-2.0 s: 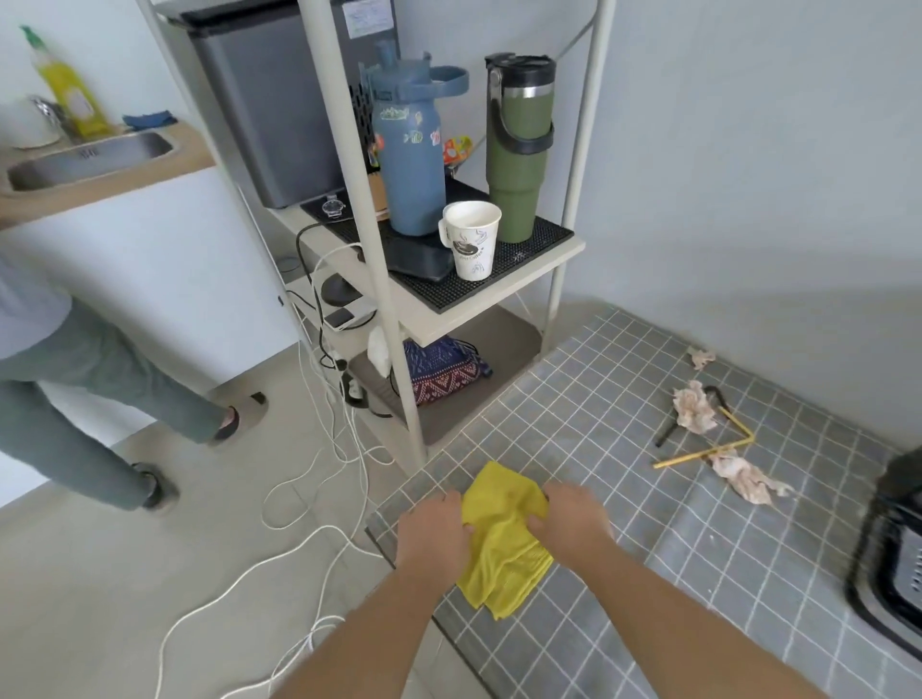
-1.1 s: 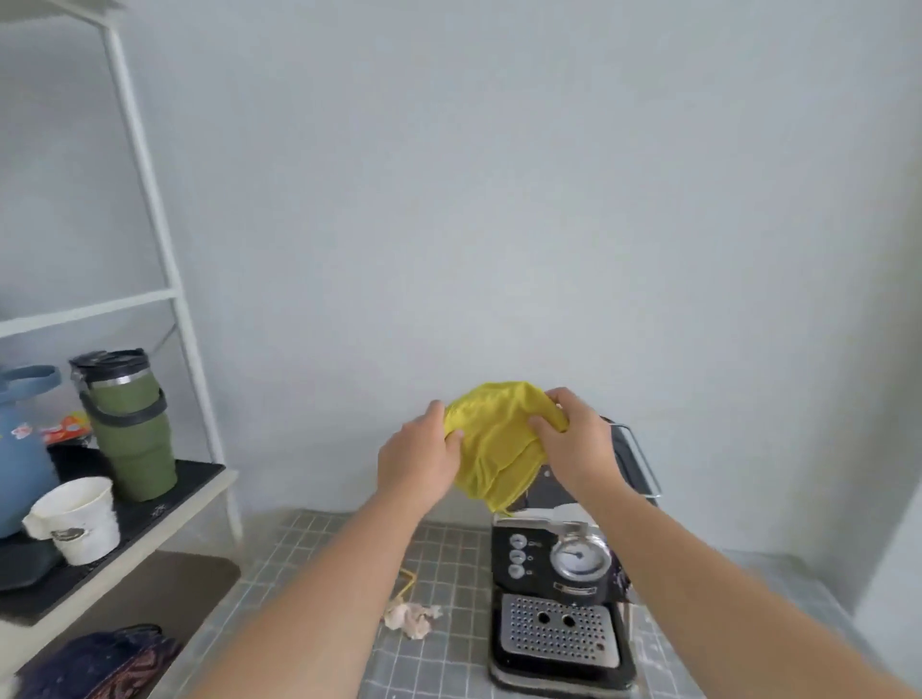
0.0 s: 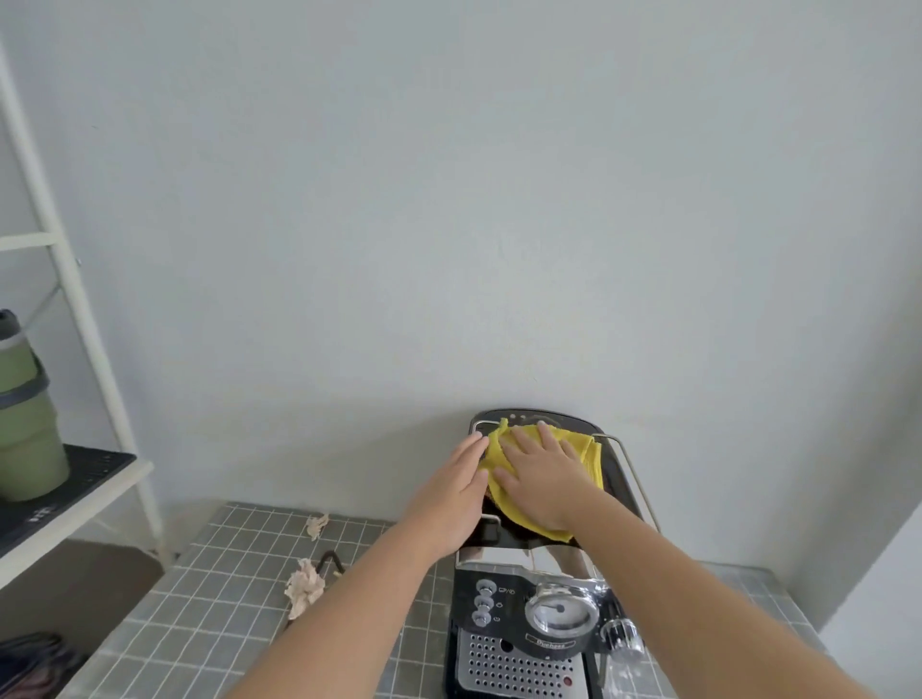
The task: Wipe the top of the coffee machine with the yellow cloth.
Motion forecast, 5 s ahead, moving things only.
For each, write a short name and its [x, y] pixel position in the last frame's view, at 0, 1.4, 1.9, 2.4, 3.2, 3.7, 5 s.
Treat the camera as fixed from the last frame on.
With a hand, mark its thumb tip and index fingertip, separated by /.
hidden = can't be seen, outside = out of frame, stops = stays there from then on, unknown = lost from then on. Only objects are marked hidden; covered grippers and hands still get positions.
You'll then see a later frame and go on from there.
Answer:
yellow cloth: [545, 477] [558, 493] [559, 500] [562, 492] [545, 449] [564, 522] [540, 439]
left hand: [482, 465]/[487, 432] [481, 461]/[487, 432] [481, 461]/[484, 431] [483, 464]/[483, 431] [481, 464]/[480, 432] [485, 461]/[484, 427] [477, 444]/[487, 409]
right hand: [493, 463]/[497, 429] [528, 472]/[533, 433] [533, 480]/[523, 443] [534, 473]/[524, 433] [521, 440]/[513, 411] [526, 502]/[511, 460] [508, 427]/[506, 402]

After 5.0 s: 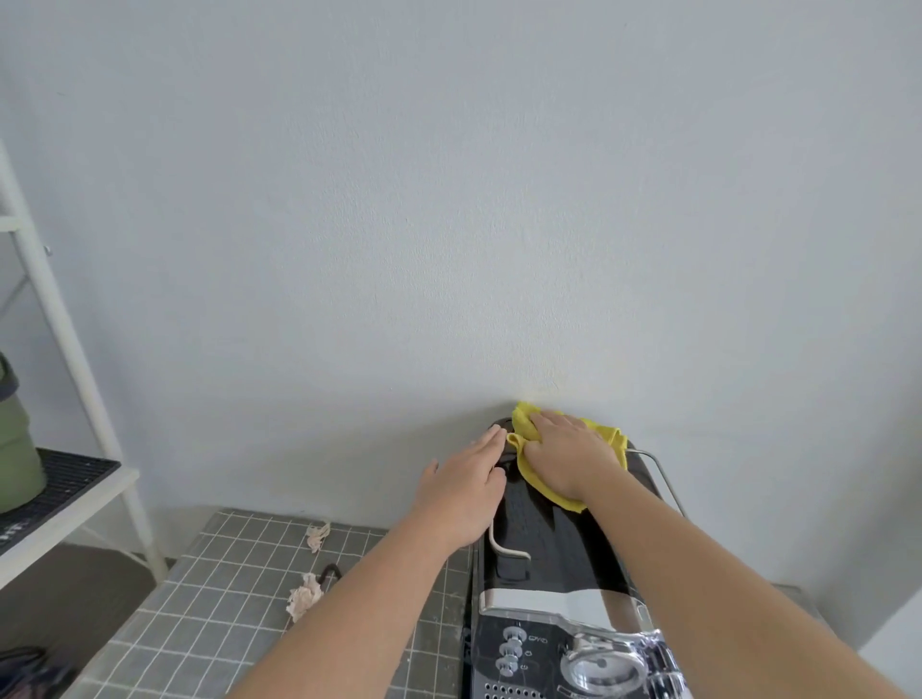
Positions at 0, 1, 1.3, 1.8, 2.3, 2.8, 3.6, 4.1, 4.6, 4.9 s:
yellow cloth: [566, 455] [587, 511] [599, 540] [569, 462] [576, 477] [580, 495] [570, 531] [556, 485] [600, 609] [602, 614]
left hand: [497, 462]/[507, 422] [495, 457]/[502, 419] [493, 457]/[501, 420] [496, 457]/[503, 420] [494, 455]/[502, 420] [498, 467]/[501, 425] [504, 492]/[488, 434] [499, 514]/[490, 458] [492, 490]/[504, 448] [496, 485]/[511, 444]
right hand: [529, 440]/[526, 411] [546, 491]/[555, 436] [558, 513]/[556, 455] [533, 443]/[548, 421] [539, 463]/[536, 424] [536, 480]/[553, 431] [524, 534]/[495, 491] [509, 485]/[492, 449] [539, 619]/[533, 570] [556, 576]/[558, 515]

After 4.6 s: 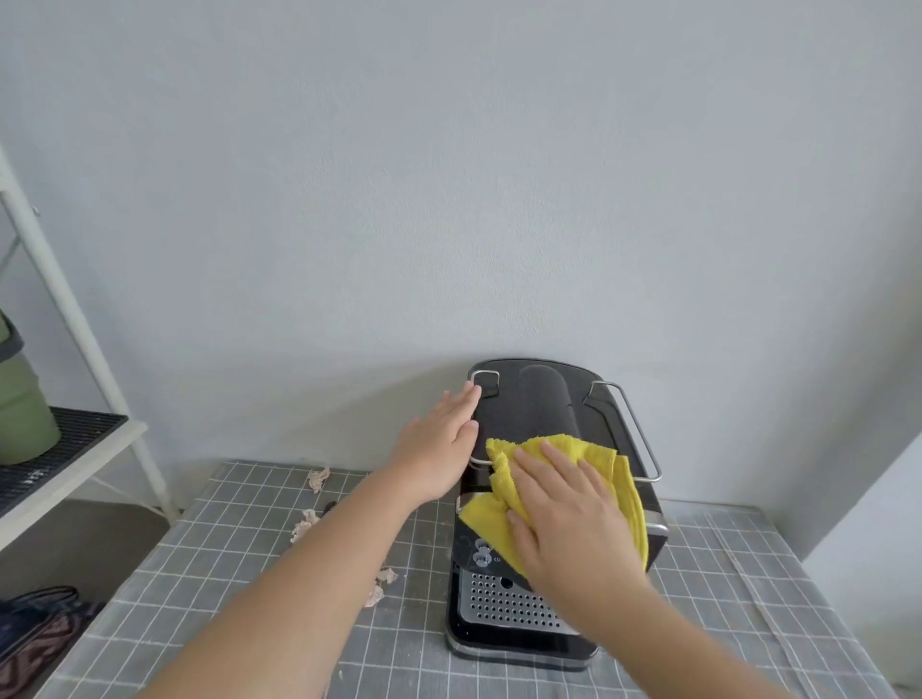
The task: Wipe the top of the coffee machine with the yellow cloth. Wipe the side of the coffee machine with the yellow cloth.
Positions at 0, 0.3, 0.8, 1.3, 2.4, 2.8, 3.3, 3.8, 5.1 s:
yellow cloth: [559, 504] [561, 508] [572, 469] [557, 435] [550, 392] [569, 449] [565, 448] [606, 520] [620, 439]
left hand: [468, 416]/[480, 381] [473, 414]/[487, 379] [473, 417]/[486, 380] [477, 422]/[489, 380] [473, 424]/[488, 377] [490, 408]/[483, 370] [478, 396]/[481, 371] [520, 401]/[511, 363] [571, 401]/[560, 373]
right hand: [506, 512]/[504, 479] [521, 478]/[526, 433] [539, 455]/[573, 414] [516, 424]/[521, 383] [510, 377]/[526, 353] [532, 432]/[560, 394] [521, 433]/[543, 394] [563, 528]/[561, 482] [626, 416]/[599, 391]

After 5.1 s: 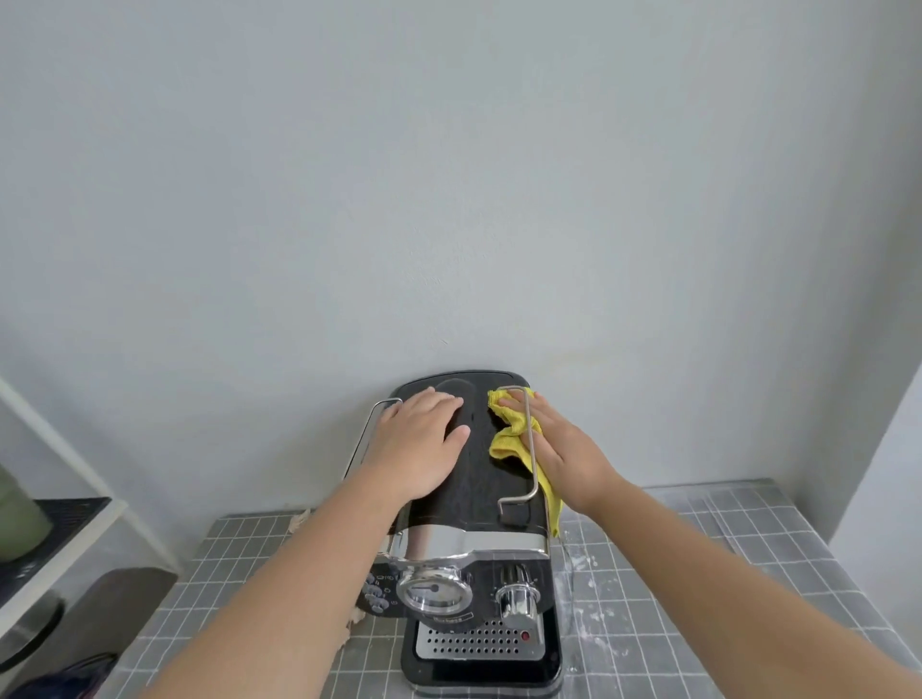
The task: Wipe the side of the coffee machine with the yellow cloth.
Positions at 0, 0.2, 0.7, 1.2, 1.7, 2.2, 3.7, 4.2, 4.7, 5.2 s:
yellow cloth: [523, 448] [525, 462] [518, 416] [515, 417] [520, 456] [518, 450] [540, 521] [549, 486] [542, 495] [550, 515]
left hand: [463, 418]/[460, 387] [477, 409]/[469, 375] [471, 409]/[469, 377] [473, 411]/[469, 378] [472, 410]/[469, 378] [470, 423]/[471, 394] [535, 387]/[533, 388] [524, 387]/[529, 374] stops
right hand: [521, 423]/[500, 398] [522, 440]/[501, 410] [507, 393]/[491, 370] [502, 392]/[490, 371] [503, 445]/[501, 400] [506, 424]/[498, 392] [538, 462]/[542, 429] [550, 449]/[545, 407] [536, 454]/[540, 424] [549, 474]/[552, 451]

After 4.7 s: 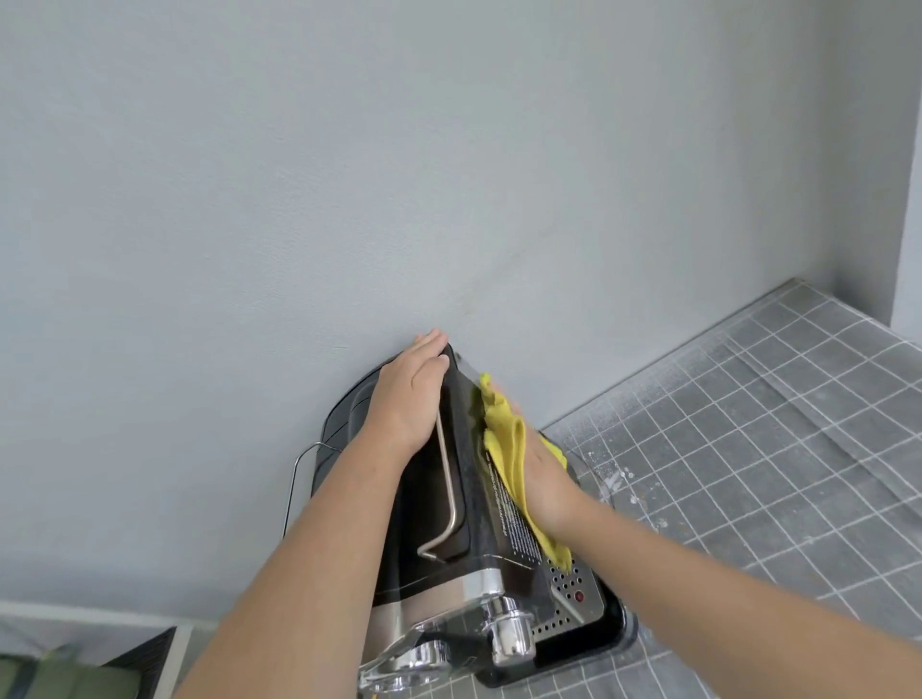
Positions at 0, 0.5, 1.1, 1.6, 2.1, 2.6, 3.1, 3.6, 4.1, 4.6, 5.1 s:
yellow cloth: [516, 461] [535, 477] [571, 499] [543, 467] [516, 497] [566, 487] [582, 514] [558, 507] [534, 477] [506, 501] [513, 529]
right hand: [487, 422]/[481, 381] [512, 434]/[511, 400] [550, 440]/[537, 429] [522, 408]/[510, 401] [485, 447]/[479, 398] [549, 423]/[539, 428] [563, 456]/[561, 439] [531, 439]/[528, 409] [509, 422]/[507, 385] [480, 454]/[471, 389] [497, 484]/[483, 421]

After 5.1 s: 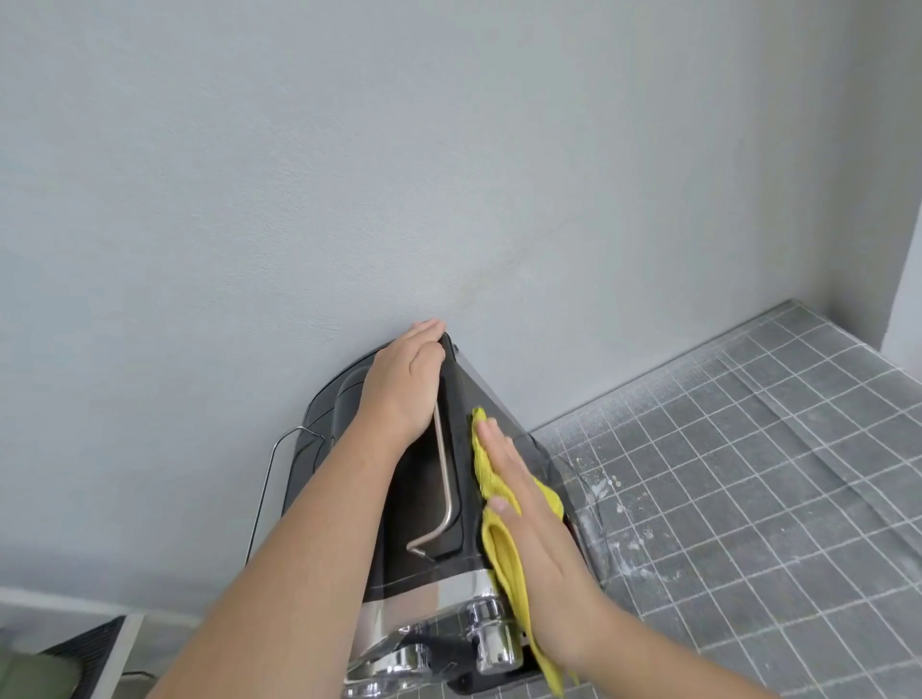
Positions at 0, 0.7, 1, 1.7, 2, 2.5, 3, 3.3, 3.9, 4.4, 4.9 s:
yellow cloth: [509, 530] [504, 446] [503, 585] [477, 516] [384, 537] [330, 538] [360, 447] [370, 416] [359, 402] [276, 539] [322, 489]
left hand: [428, 346]/[439, 317] [436, 345]/[444, 349] [426, 337]/[446, 355] [277, 525]/[275, 472] [256, 529]/[268, 470] [249, 545]/[254, 477] [241, 567]/[238, 496] [253, 545]/[245, 474] [262, 508]/[254, 446] [205, 524]/[196, 466] [308, 493]/[327, 444]
right hand: [496, 482]/[482, 415] [478, 371]/[471, 351] [482, 523]/[455, 448] [489, 417]/[416, 419] [300, 573]/[296, 508] [289, 561]/[276, 513] [313, 454]/[309, 420] [316, 425]/[317, 370] [308, 412]/[304, 394] [195, 466]/[212, 435] [282, 455]/[289, 440]

